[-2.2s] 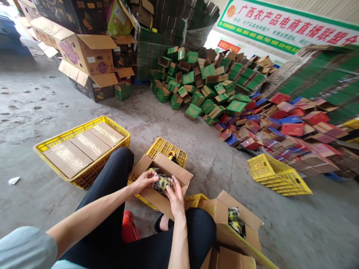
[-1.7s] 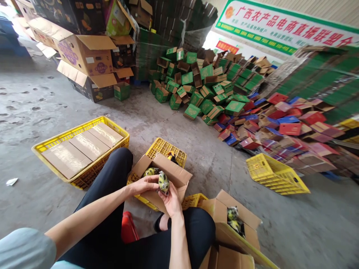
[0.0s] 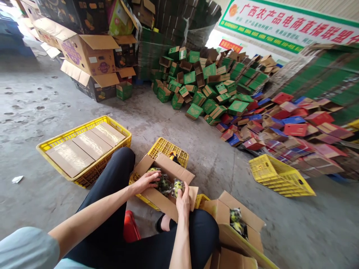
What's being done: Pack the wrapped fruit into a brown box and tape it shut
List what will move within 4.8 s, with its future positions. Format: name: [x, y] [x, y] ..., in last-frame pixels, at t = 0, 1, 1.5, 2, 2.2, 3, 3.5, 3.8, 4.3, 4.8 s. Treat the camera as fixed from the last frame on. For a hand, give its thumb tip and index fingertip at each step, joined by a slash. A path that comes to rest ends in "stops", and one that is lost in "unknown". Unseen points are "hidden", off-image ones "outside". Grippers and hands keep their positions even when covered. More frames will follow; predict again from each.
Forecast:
plastic-wrapped yellow-green fruit: [178, 188] [174, 190] [174, 190] [175, 189] [172, 187] [163, 185] [167, 184] [166, 183] [180, 187] [175, 192]
left hand: [158, 173]/[161, 172] [159, 177]/[161, 173] [160, 177]/[161, 174] [160, 177]/[161, 173] [161, 180]/[163, 176] [163, 193]/[164, 183] [162, 187]/[165, 179] [162, 187]/[162, 183] [160, 184]/[163, 176] [160, 183]/[163, 176]
right hand: [178, 186]/[181, 181] [169, 192]/[166, 188] [167, 192]/[164, 187] [183, 183]/[181, 185] [179, 184]/[180, 185] [168, 183]/[169, 175] [175, 184]/[175, 184] [174, 184]/[176, 177] [186, 185]/[187, 183] [174, 191]/[171, 188]

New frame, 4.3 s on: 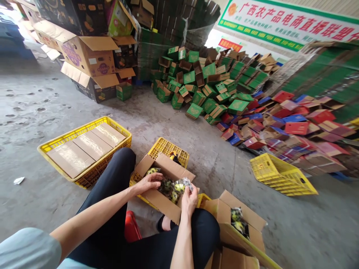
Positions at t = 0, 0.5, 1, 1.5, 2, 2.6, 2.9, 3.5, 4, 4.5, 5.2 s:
plastic-wrapped yellow-green fruit: [167, 186] [167, 186] [167, 186] [167, 186] [165, 181] [167, 182] [166, 184] [169, 175] [175, 186] [176, 189] hidden
left hand: [160, 184]/[163, 175] [161, 183]/[163, 176] [161, 184]/[163, 177] [161, 184]/[163, 177] [162, 178]/[166, 174] [163, 185]/[163, 177] [163, 185]/[165, 175] [164, 176]/[167, 168] [160, 170]/[161, 167] [158, 182]/[162, 175] [163, 176]/[165, 168]
right hand: [186, 185]/[188, 183] [175, 191]/[171, 188] [164, 186]/[164, 181] [171, 184]/[168, 186] [171, 182]/[168, 182] [177, 181]/[174, 179] [171, 184]/[172, 180] [177, 183]/[175, 181] [184, 186]/[183, 182] [177, 184]/[177, 182] [177, 180]/[176, 182]

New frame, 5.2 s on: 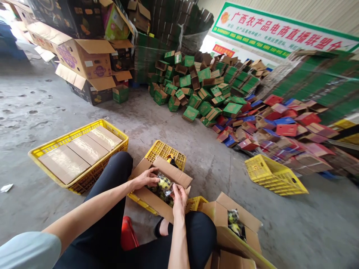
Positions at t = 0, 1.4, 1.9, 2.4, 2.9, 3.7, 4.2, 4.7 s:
plastic-wrapped yellow-green fruit: [164, 184] [164, 182] [165, 185] [172, 190] [174, 192] hidden hidden hidden
plastic-wrapped yellow-green fruit: hidden hidden hidden [155, 185] [159, 176] [165, 184] [165, 184] [166, 181]
left hand: [160, 180]/[162, 172] [160, 176]/[159, 178] [160, 177]/[160, 179] [154, 189]/[159, 176] [159, 177]/[159, 169] [162, 186]/[161, 181] [161, 177]/[158, 183] [159, 171]/[160, 176]
right hand: [174, 184]/[173, 185] [171, 185]/[170, 182] [167, 186]/[167, 182] [170, 188]/[173, 186] [168, 186]/[168, 190] [173, 184]/[171, 182] unknown

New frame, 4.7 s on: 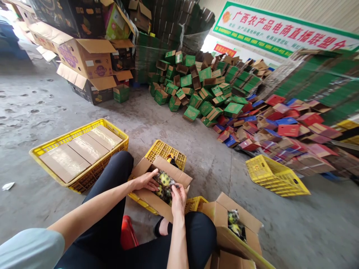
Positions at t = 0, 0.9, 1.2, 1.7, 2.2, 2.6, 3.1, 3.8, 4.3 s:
left hand: [159, 170]/[160, 175] [160, 184]/[164, 172] [161, 184]/[163, 181] [161, 186]/[163, 180] [160, 186]/[162, 179] [160, 172]/[160, 181] [160, 181]/[161, 174] [160, 179]/[162, 178] [160, 177]/[160, 179]

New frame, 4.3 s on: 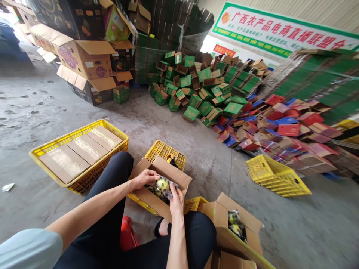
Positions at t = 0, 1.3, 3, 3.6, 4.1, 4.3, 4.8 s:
plastic-wrapped yellow-green fruit: hidden hidden [151, 179] [151, 181] [152, 183] [152, 183] [159, 183]
left hand: [160, 177]/[159, 179] [159, 188]/[165, 174] [153, 190]/[151, 192] unknown
right hand: [172, 183]/[168, 183] [167, 186]/[170, 179] [168, 186]/[164, 194] [171, 184]/[166, 187] [170, 185]/[167, 185] [170, 185]/[167, 185] [172, 182]/[171, 181]

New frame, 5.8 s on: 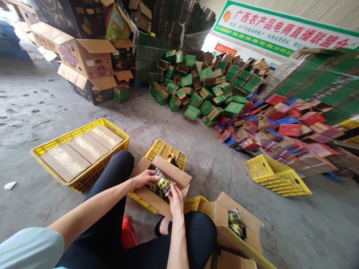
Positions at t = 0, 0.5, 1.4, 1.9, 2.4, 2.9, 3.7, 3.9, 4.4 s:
left hand: [161, 178]/[161, 178] [161, 176]/[161, 179] [160, 172]/[160, 175] [159, 179]/[161, 171] [161, 180]/[161, 170] [161, 179]/[162, 178] [162, 177]/[162, 180] [161, 175]/[161, 181] [159, 172]/[160, 177]
right hand: [172, 183]/[169, 182] [174, 182]/[170, 182] [171, 184]/[169, 179] [175, 183]/[174, 176] [170, 184]/[174, 175] [171, 184]/[174, 175] [173, 183]/[170, 181] stops

